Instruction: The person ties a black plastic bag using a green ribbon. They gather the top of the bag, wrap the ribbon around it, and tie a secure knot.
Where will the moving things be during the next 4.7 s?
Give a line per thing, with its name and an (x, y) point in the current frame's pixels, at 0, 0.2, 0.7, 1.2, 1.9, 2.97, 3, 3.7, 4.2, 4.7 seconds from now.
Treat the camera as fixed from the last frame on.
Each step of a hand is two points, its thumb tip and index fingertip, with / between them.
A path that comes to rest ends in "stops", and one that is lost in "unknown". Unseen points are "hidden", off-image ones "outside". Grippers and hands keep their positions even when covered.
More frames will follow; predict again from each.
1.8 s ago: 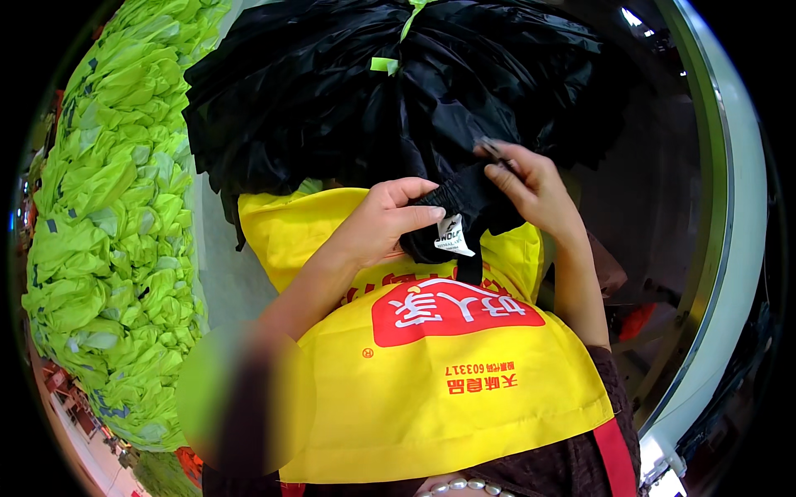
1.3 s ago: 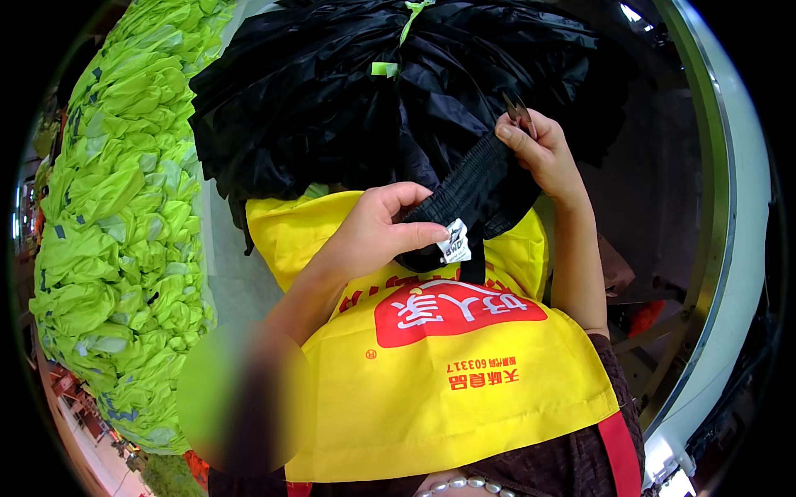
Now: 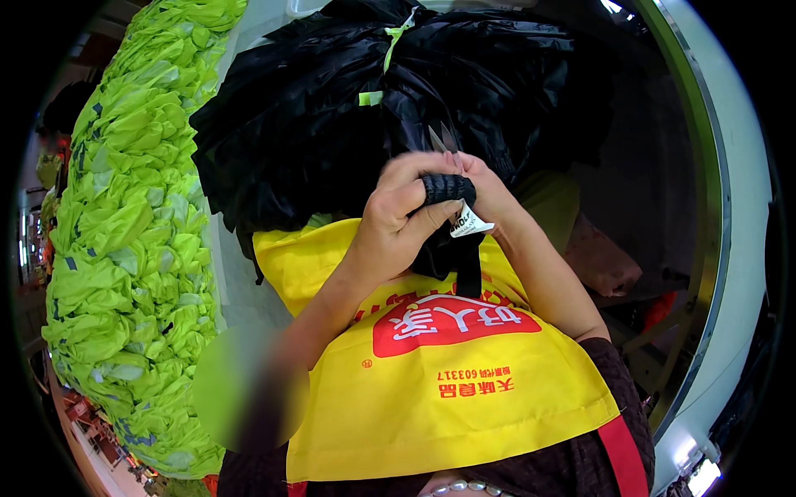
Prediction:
small thread snips: (449, 150) (506, 132) (481, 160) (477, 192) (469, 171) (460, 206) (459, 206) (438, 209) (430, 175) (415, 276)
black elastic-waist pants: (435, 186) (438, 180) (445, 186) (439, 184) (437, 190) (437, 190) (437, 190) (437, 190) (425, 208) (329, 210)
left hand: (455, 213)/(458, 194) (439, 203)/(443, 193) (441, 211)/(444, 198) (435, 207)/(440, 198) (439, 224)/(444, 215) (428, 226)/(432, 216) (428, 226)/(432, 217) (427, 244)/(434, 232) (413, 250)/(415, 229) (250, 216)/(243, 203)
right hand: (440, 166)/(434, 167) (487, 148)/(461, 144) (448, 167)/(439, 171) (485, 203)/(477, 197) (476, 180)/(466, 198) (468, 213)/(462, 221) (465, 214)/(461, 222) (446, 220)/(451, 213) (437, 207)/(405, 176) (407, 259)/(409, 254)

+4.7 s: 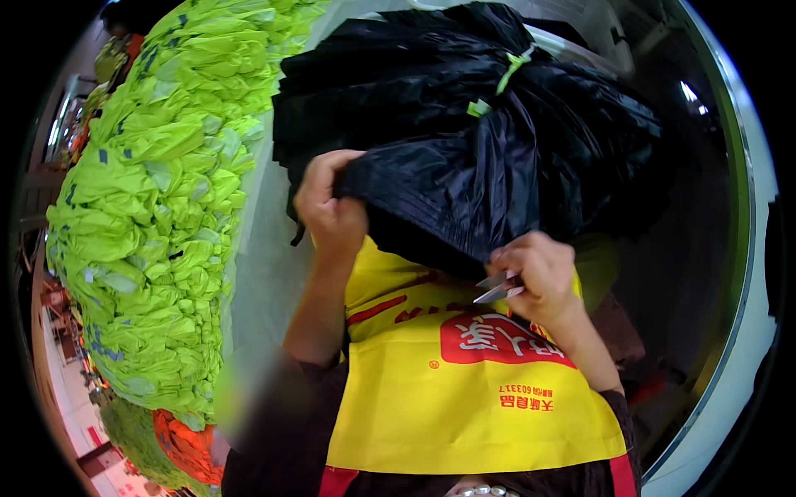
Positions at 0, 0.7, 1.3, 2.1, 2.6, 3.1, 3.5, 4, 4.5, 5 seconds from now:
small thread snips: (500, 287) (491, 242) (596, 187) (520, 286) (529, 276) (580, 133) (576, 101) (580, 105) (587, 101) (620, 114)
black elastic-waist pants: (448, 199) (488, 183) (469, 187) (432, 194) (421, 199) (452, 166) (467, 147) (495, 155) (507, 151) (374, 110)
left hand: (360, 172)/(360, 157) (459, 209)/(459, 191) (362, 131)/(384, 112) (307, 179)/(323, 168) (309, 186)/(310, 168) (332, 155)/(343, 140) (362, 106)/(362, 104) (454, 139)/(449, 133) (454, 139)/(447, 135) (242, 150)/(251, 150)
right hand: (495, 269)/(504, 266) (455, 235)/(448, 201) (562, 188)/(554, 199) (520, 291)/(519, 271) (518, 281)/(520, 257) (575, 145)/(580, 162) (566, 99)/(563, 116) (569, 105)/(555, 112) (576, 97)/(557, 105) (609, 119)/(599, 118)

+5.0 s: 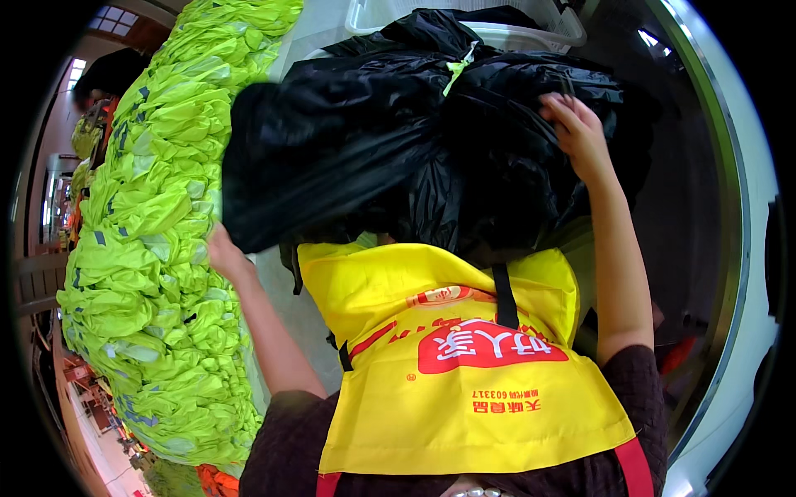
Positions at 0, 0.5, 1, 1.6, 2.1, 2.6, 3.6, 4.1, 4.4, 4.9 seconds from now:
small thread snips: (566, 91) (546, 200) (457, 208) (572, 259) (534, 164) (559, 184) (623, 248) (603, 238) (637, 237) (587, 271)
black elastic-waist pants: (330, 155) (349, 176) (349, 177) (357, 198) (381, 227) (381, 227) (381, 227) (381, 227) (381, 227) hidden
black elastic-waist pants: hidden (436, 203) (437, 202) (502, 260) (481, 206) (496, 207) (558, 278) (537, 248) (547, 252) (512, 251)
left hand: (219, 225)/(227, 222) (303, 202)/(251, 188) (338, 210)/(332, 195) (276, 245)/(272, 237) (499, 278)/(475, 218) (500, 236)/(487, 218) (534, 326)/(524, 308) (532, 279)/(527, 269) (527, 233)/(529, 217) (443, 246)/(452, 218)
right hand: (555, 101)/(546, 102) (536, 207)/(542, 215) (443, 220)/(462, 221) (542, 284)/(560, 279) (516, 165)/(505, 151) (504, 195)/(496, 191) (595, 254)/(577, 253) (589, 238)/(577, 238) (617, 230)/(604, 225) (574, 266)/(580, 251)

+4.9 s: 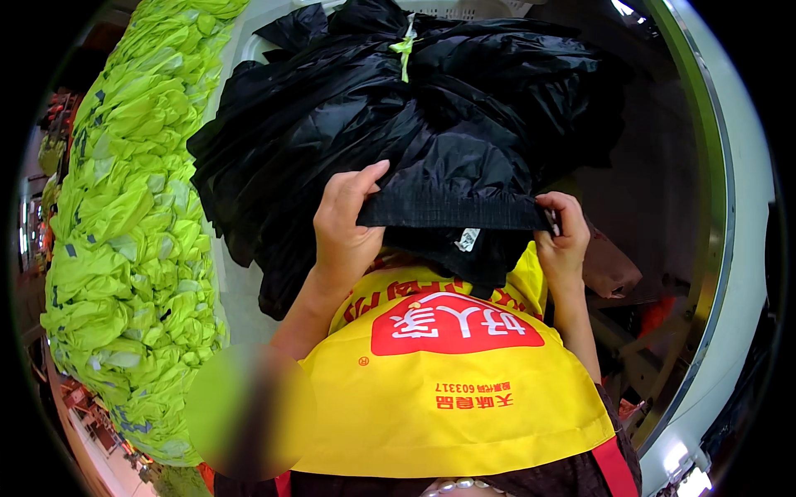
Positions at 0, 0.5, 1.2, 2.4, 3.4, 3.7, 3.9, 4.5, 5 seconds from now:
small thread snips: (552, 222) (509, 148) hidden (530, 96) (516, 157) (482, 171) (480, 178) (461, 161) (452, 133)
black elastic-waist pants: (458, 199) (437, 195) (426, 176) (465, 183) (453, 188) (442, 205) (446, 204) (449, 202) (447, 184)
left hand: (383, 199)/(386, 166) (363, 209)/(315, 168) (411, 188)/(417, 167) (435, 220)/(438, 217) (444, 226)/(456, 204) (442, 237)/(449, 218) (445, 226)/(443, 228) (440, 220)/(448, 219) (449, 196)/(450, 179)
right hand: (537, 217)/(542, 200) (486, 153)/(473, 154) (492, 241)/(497, 218) (486, 109)/(494, 109) (474, 154)/(481, 124) (443, 190)/(444, 190) (439, 197)/(448, 200) (455, 166)/(455, 155) (429, 147)/(428, 151)

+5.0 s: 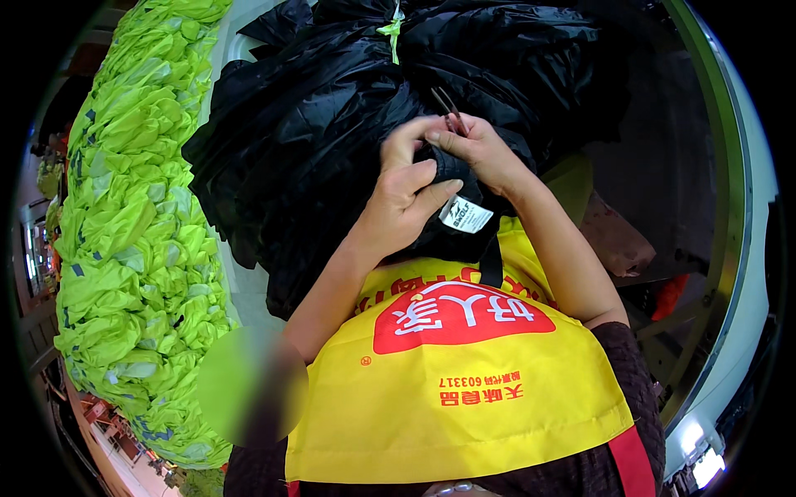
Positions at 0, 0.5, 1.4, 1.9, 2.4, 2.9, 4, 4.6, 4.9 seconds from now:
small thread snips: (451, 116) (481, 136) (475, 170) (473, 168) (471, 167) hidden (493, 142) (446, 170) (442, 182)
black elastic-waist pants: (450, 171) (445, 171) (449, 177) (451, 175) (447, 185) (453, 181) (462, 187) (445, 196) (449, 207)
left hand: (453, 185)/(453, 166) (449, 167)/(453, 155) (439, 181)/(446, 173) (443, 192)/(449, 188) (443, 200)/(449, 190) (439, 199)/(443, 194) (437, 210)/(436, 204) (423, 211)/(431, 195) (424, 213)/(436, 191)
right hand: (428, 132)/(427, 137) (442, 152)/(429, 141) (477, 183)/(486, 185) (483, 156)/(480, 178) (448, 168)/(457, 163) (489, 174)/(492, 189) (476, 162)/(489, 165) (453, 174)/(461, 184) (442, 196)/(463, 202)

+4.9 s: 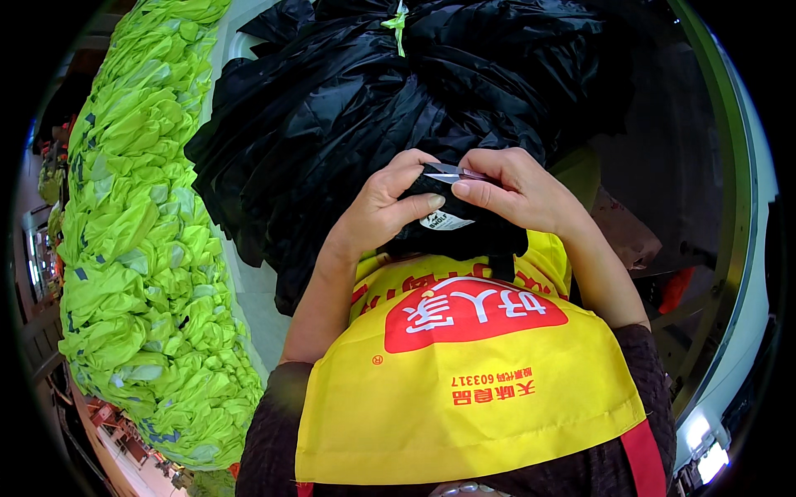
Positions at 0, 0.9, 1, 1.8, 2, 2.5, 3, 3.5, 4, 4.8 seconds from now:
small thread snips: (455, 174) (528, 141) (517, 184) (480, 152) (413, 134) (498, 88) (498, 215) (500, 217) (488, 217) (443, 191)
black elastic-waist pants: (463, 199) (429, 169) (407, 167) (439, 179) (438, 186) (441, 177) (417, 169) (433, 186) (438, 191) (435, 169)
left hand: (437, 205)/(449, 183) (343, 179)/(342, 160) (325, 165)/(321, 146) (406, 126)/(423, 137) (407, 132)/(427, 135) (368, 119)/(390, 106) (309, 111)/(320, 100) (398, 223)/(402, 203) (416, 202)/(411, 195) (417, 191)/(410, 191)
right hand: (456, 188)/(476, 194) (521, 152)/(523, 133) (510, 178)/(514, 167) (439, 172)/(439, 124) (399, 162)/(390, 131) (468, 100)/(457, 115) (478, 240)/(500, 206) (482, 230)/(499, 213) (481, 237)/(498, 216) (450, 203)/(476, 201)

